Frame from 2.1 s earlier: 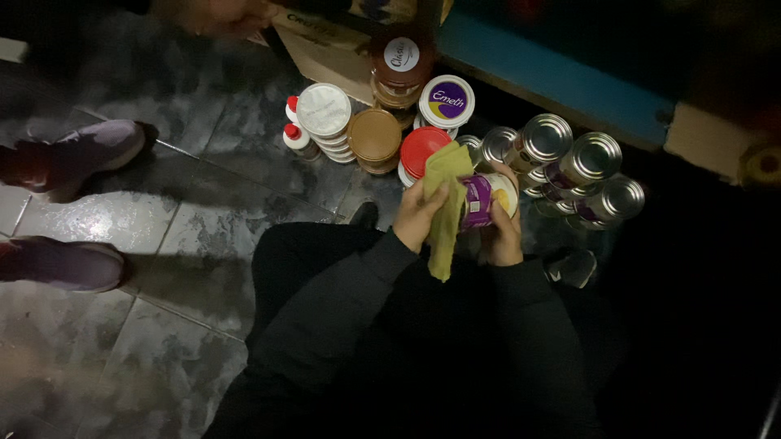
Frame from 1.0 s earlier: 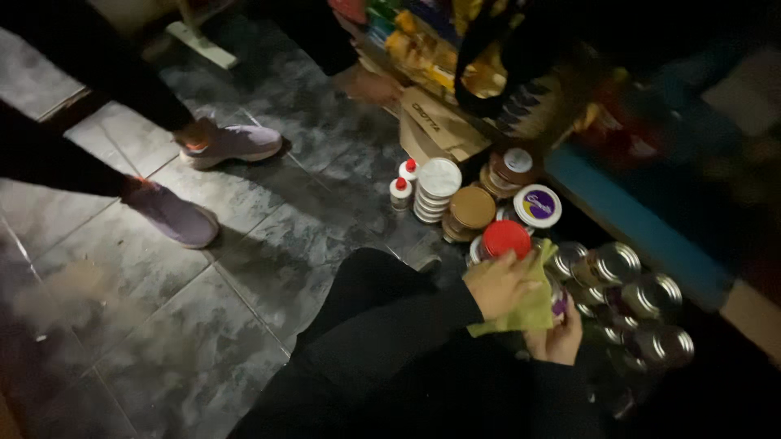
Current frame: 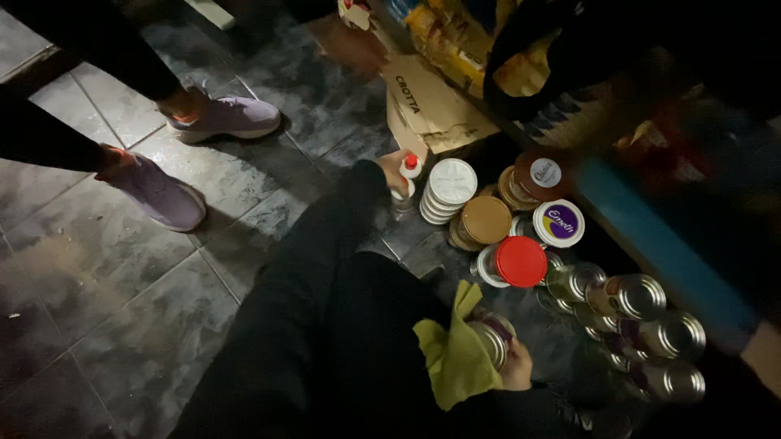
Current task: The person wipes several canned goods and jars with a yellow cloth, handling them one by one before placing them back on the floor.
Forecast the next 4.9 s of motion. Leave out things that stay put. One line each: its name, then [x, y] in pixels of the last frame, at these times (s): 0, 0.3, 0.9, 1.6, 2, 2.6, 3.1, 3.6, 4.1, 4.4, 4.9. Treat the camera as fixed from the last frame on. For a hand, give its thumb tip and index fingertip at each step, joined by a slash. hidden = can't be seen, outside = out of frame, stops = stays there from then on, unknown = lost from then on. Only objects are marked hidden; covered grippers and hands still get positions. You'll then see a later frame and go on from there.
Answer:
yellow cloth: [458, 354] [453, 351] [449, 350] [513, 342] [609, 347] [593, 344] [581, 339] [574, 342] [564, 335] [546, 347] [584, 343]
can with purple and cream label: [491, 340] [490, 341] [487, 341] [562, 350] [612, 351] [596, 353] [590, 350] [612, 359] [614, 358] [592, 346] [606, 351]
small shaker bottle with red and white cap: [402, 195] [395, 208] [403, 253] [406, 260] stops
small shaker bottle with red and white cap: [411, 168] [412, 194] [425, 247] [432, 255] stops
left hand: [414, 196]/[416, 159] [398, 223]/[414, 181] [406, 270]/[430, 230] [520, 291]/[533, 278] [588, 381]/[613, 323] [581, 405]/[621, 374] [575, 366]/[598, 337] [575, 357]/[591, 335] [563, 345]/[571, 329] [554, 337]/[565, 329] [572, 364]/[594, 355]
right hand: [513, 336]/[501, 337] [511, 337]/[492, 319] [505, 338]/[481, 316] [564, 336]/[553, 314] [642, 371]/[621, 326] [614, 358]/[589, 330] [586, 350]/[608, 328] [618, 354]/[623, 336] [629, 360]/[630, 340] [584, 347]/[616, 336] [619, 355]/[620, 337]

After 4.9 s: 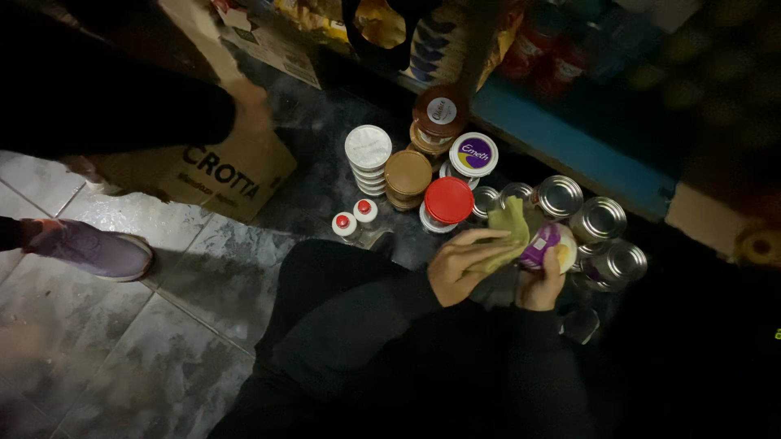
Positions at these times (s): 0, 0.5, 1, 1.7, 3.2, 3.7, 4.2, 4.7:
yellow cloth: [503, 238] [502, 249] [521, 263] [463, 249] [457, 260] [510, 278] [487, 274] [460, 293]
can with purple and cream label: [545, 248] [545, 249] [551, 247] [494, 243] [495, 260] [540, 289] [515, 292] [485, 284]
left hand: [497, 260]/[515, 246] [484, 286]/[527, 235] [512, 281]/[528, 252] [463, 231]/[473, 216] [472, 229]/[480, 231] [517, 312]/[541, 291] [485, 251]/[497, 254] [485, 230]/[497, 235]
right hand: [555, 247]/[554, 232] [556, 249]/[540, 226] [536, 244]/[525, 223] [463, 261]/[517, 232] [461, 274]/[506, 233] [518, 288]/[553, 267] [479, 297]/[521, 266] [446, 308]/[512, 245]

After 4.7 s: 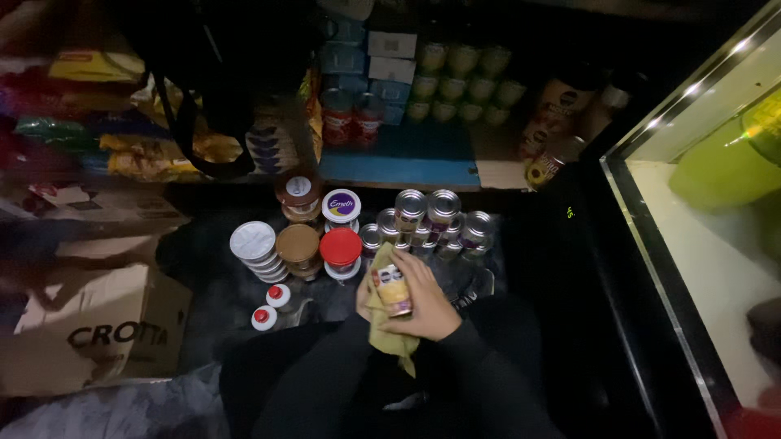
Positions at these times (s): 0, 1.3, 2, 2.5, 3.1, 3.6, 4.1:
yellow cloth: [389, 317] [394, 309] [394, 327] [387, 320] [407, 325] [406, 330] [406, 335]
can with purple and cream label: [392, 290] [405, 294] [416, 288] [411, 290] [488, 228] [479, 206] [477, 216]
left hand: [378, 257]/[390, 256] [390, 267]/[397, 265] [398, 270]/[411, 267] [369, 271]/[387, 271] [429, 302]/[414, 299] [424, 334]/[410, 313] [423, 337]/[413, 310]
right hand: [375, 326]/[394, 252] [406, 304]/[401, 268] [399, 303]/[425, 271] [397, 313]/[431, 258] [466, 243]/[496, 208] [461, 220]/[487, 183] [456, 225]/[483, 194]

